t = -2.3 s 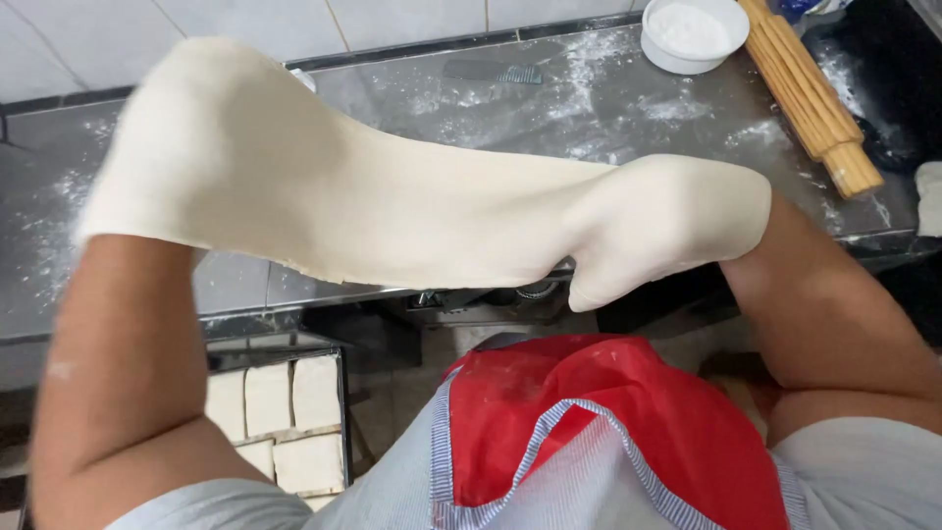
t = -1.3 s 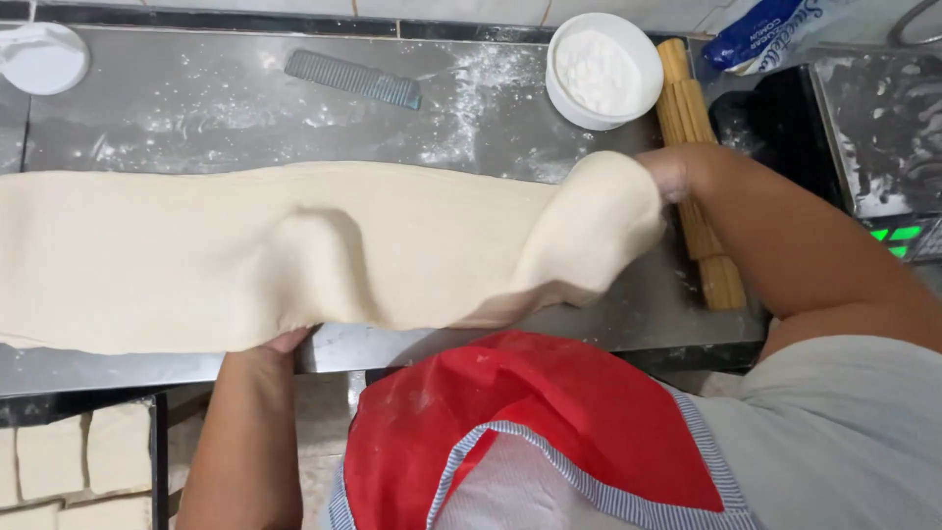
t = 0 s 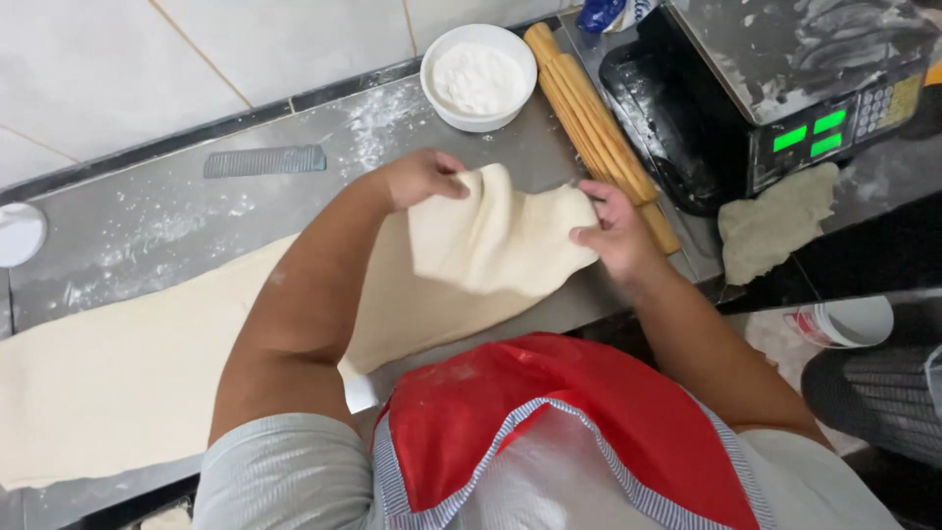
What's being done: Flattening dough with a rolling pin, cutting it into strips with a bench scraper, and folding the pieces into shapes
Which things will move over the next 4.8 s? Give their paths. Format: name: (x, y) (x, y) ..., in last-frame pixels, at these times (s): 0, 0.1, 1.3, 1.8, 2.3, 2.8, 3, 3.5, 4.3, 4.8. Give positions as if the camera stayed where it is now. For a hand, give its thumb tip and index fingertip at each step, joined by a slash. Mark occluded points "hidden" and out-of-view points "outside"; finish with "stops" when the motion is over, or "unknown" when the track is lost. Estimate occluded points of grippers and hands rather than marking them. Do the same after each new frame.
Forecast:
long dough sheet: (228, 339) (230, 338) (345, 296) (345, 296) (336, 313) (313, 335) (312, 329) (256, 355) (272, 351) (260, 329)
left hand: (468, 201)/(472, 184) (457, 184)/(453, 171) (234, 399)/(184, 393) (72, 478)/(69, 484) (60, 430)/(64, 432) (6, 427)/(14, 436) (32, 430)/(30, 432) (93, 439)/(23, 414) (148, 464)/(100, 417) (227, 452)/(184, 398)
right hand: (570, 238)/(585, 185) (577, 239)/(596, 184) (500, 275)/(481, 216) (146, 335)/(130, 303) (55, 350)/(65, 343) (14, 371)/(61, 333) (27, 349)/(61, 319) (24, 389)/outside (183, 329)/(171, 285) (171, 278)/(191, 249)

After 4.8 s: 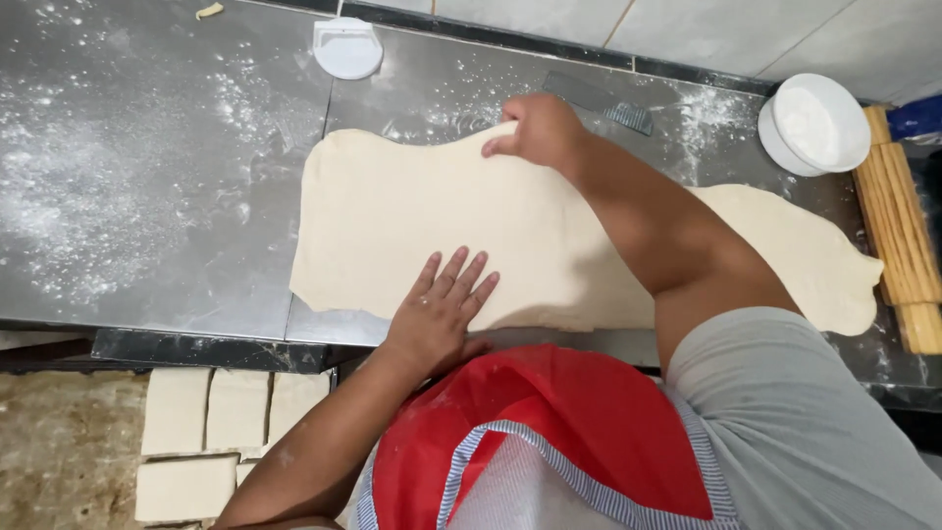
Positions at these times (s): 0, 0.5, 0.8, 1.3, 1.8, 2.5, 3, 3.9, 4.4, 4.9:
long dough sheet: (567, 243) (565, 240) (569, 230) (621, 247) (596, 247) (628, 243) (629, 247) (683, 256) (686, 261) (730, 257)
left hand: (487, 343)/(496, 275) (536, 330)/(559, 304) (634, 314)/(640, 279) (698, 344)/(690, 281) (747, 313)/(775, 296) (788, 362)/(830, 312) (805, 352)/(843, 312) (809, 266)/(805, 213) (798, 245)/(788, 198) (805, 242)/(800, 187)
right hand: (482, 155)/(512, 137) (557, 169)/(583, 162) (596, 179)/(611, 172) (646, 178)/(661, 174) (693, 175)/(707, 159) (794, 194)/(809, 189) (818, 186)/(839, 177) (803, 250)/(818, 206) (798, 266)/(828, 221) (786, 323)/(810, 266)

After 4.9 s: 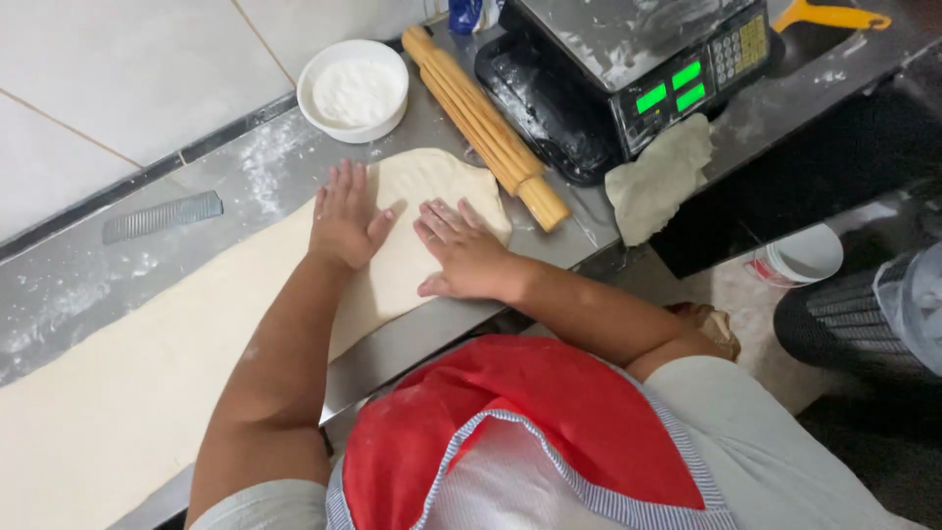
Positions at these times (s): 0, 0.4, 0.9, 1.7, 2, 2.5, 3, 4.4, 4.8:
left hand: (392, 211)/(361, 166) (348, 271)/(316, 222) (355, 300)/(289, 270) outside outside outside outside outside outside
right hand: (418, 295)/(417, 225) (447, 315)/(436, 242) (456, 304)/(438, 248) unknown

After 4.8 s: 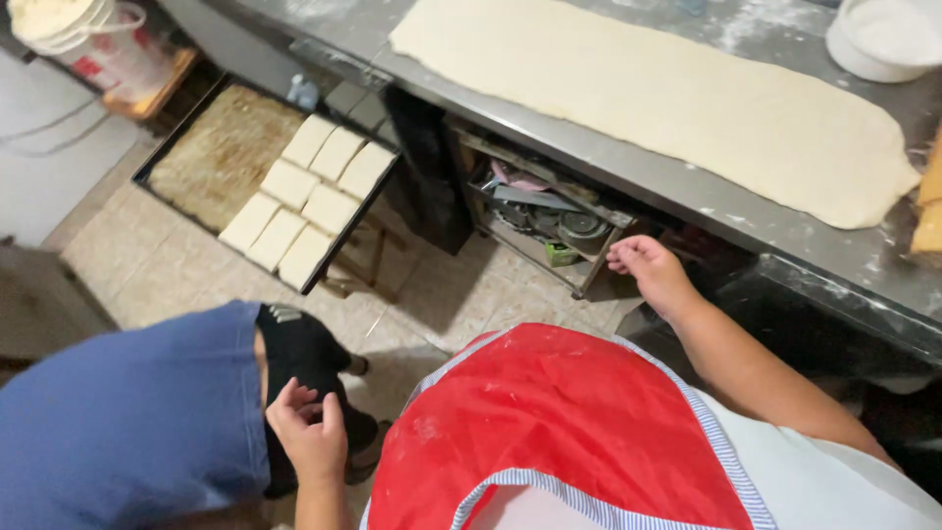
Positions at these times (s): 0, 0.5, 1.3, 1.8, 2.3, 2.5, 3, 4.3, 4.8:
long dough sheet: (648, 96) (648, 96) (581, 67) (591, 62) (598, 47) (614, 38) (583, 37) stops
grooved wooden rolling pin: (932, 191) (932, 191) (932, 191) (932, 191) (932, 191) (932, 191) (937, 168) (739, 183) (757, 135)
left hand: (328, 400)/(295, 385) (490, 190)/(496, 178) (732, 199)/(734, 198) (746, 187)/(764, 176) (736, 208)/(750, 200) (743, 163)/(793, 130) (727, 170)/(773, 129) (655, 118)/(670, 61) (733, 32)/outside
right hand: (624, 255)/(616, 254) (795, 223)/(775, 216) (808, 195)/(799, 214) (776, 186)/(803, 192) (773, 199)/(792, 202) (765, 201)/(795, 199) (871, 207)/outside (837, 183)/(877, 149) (887, 72)/outside

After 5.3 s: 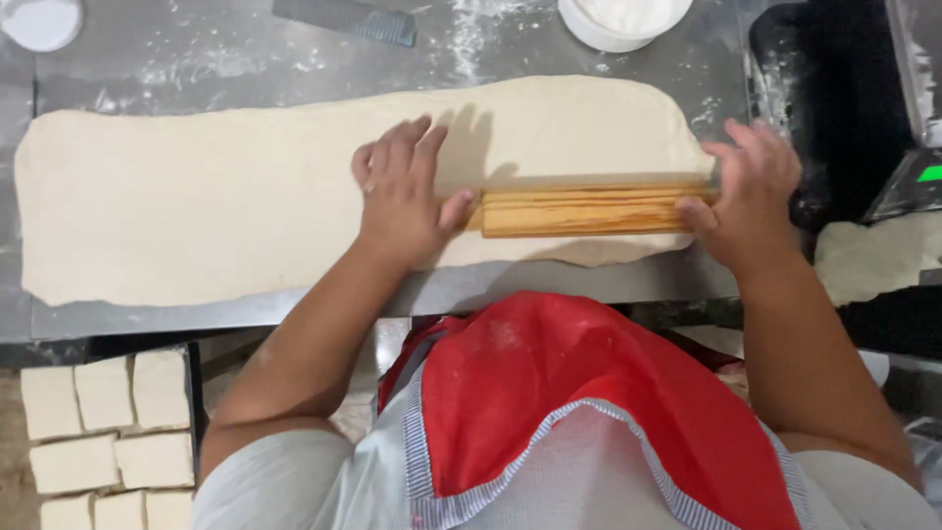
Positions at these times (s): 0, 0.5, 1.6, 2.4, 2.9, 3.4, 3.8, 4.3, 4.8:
grooved wooden rolling pin: (589, 211) (521, 261) (135, 131) (116, 226) (151, 294) (218, 239) (244, 135) (357, 224) (384, 120)
left hand: (473, 200)/(443, 140) (385, 284)/(384, 252) outside outside (52, 340)/(15, 285) (153, 287)/(73, 217) (121, 104)/(45, 36) (258, 272)/(232, 215) (290, 97)/(232, 28)
right hand: (679, 211)/(699, 156) (596, 277)/(622, 222) (166, 101)/(173, 24) (187, 196)/(190, 127) (288, 296)/(260, 245) (317, 271)/(349, 178) (318, 85)/(328, 35) (456, 250)/(461, 178) (458, 57)/(486, 26)

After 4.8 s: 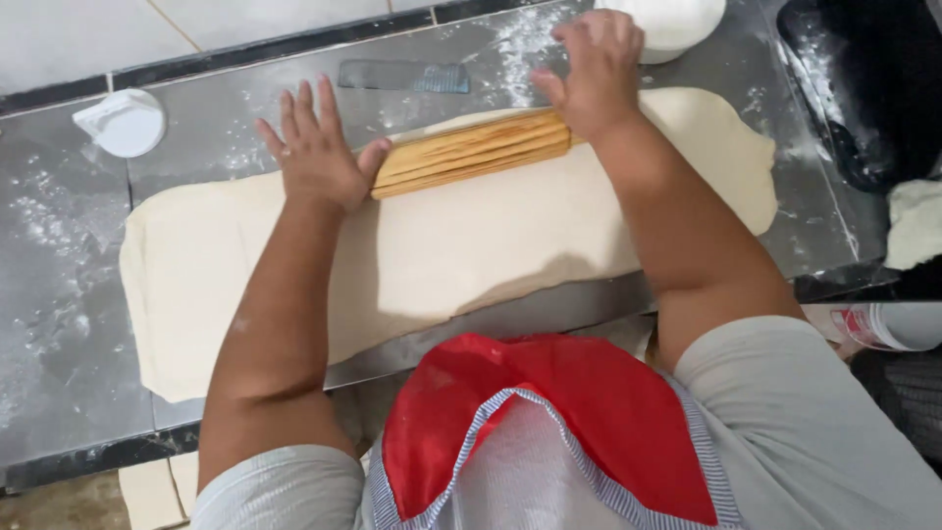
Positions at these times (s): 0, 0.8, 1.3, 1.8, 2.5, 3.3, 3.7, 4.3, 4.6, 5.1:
grooved wooden rolling pin: (468, 153) (607, 175) (594, 146) (799, 113) (783, 96) stops
gray metal scraper blade: (403, 77) (403, 77) (403, 77) (403, 77) (403, 77) (417, 50) (465, 62) (769, 212) (755, 122) hidden
left hand: (393, 145)/(329, 92) (572, 211)/(526, 152) (535, 162)/(506, 129) (597, 202)/(548, 150) (412, 103)/(404, 76) (388, 64)/(393, 46) (446, 69)/(449, 67) (695, 169)/(706, 105) (706, 178)/(706, 116) (692, 149)/(693, 101)
right hand: (536, 84)/(560, 51) (701, 173)/(719, 112) (705, 169)/(726, 103) (832, 185)/(874, 153) (803, 248)/(832, 204) (745, 339)/(756, 313) (727, 303)/(737, 280) (757, 228)/(780, 198) (750, 150)/(776, 90) (716, 122)/(718, 67)

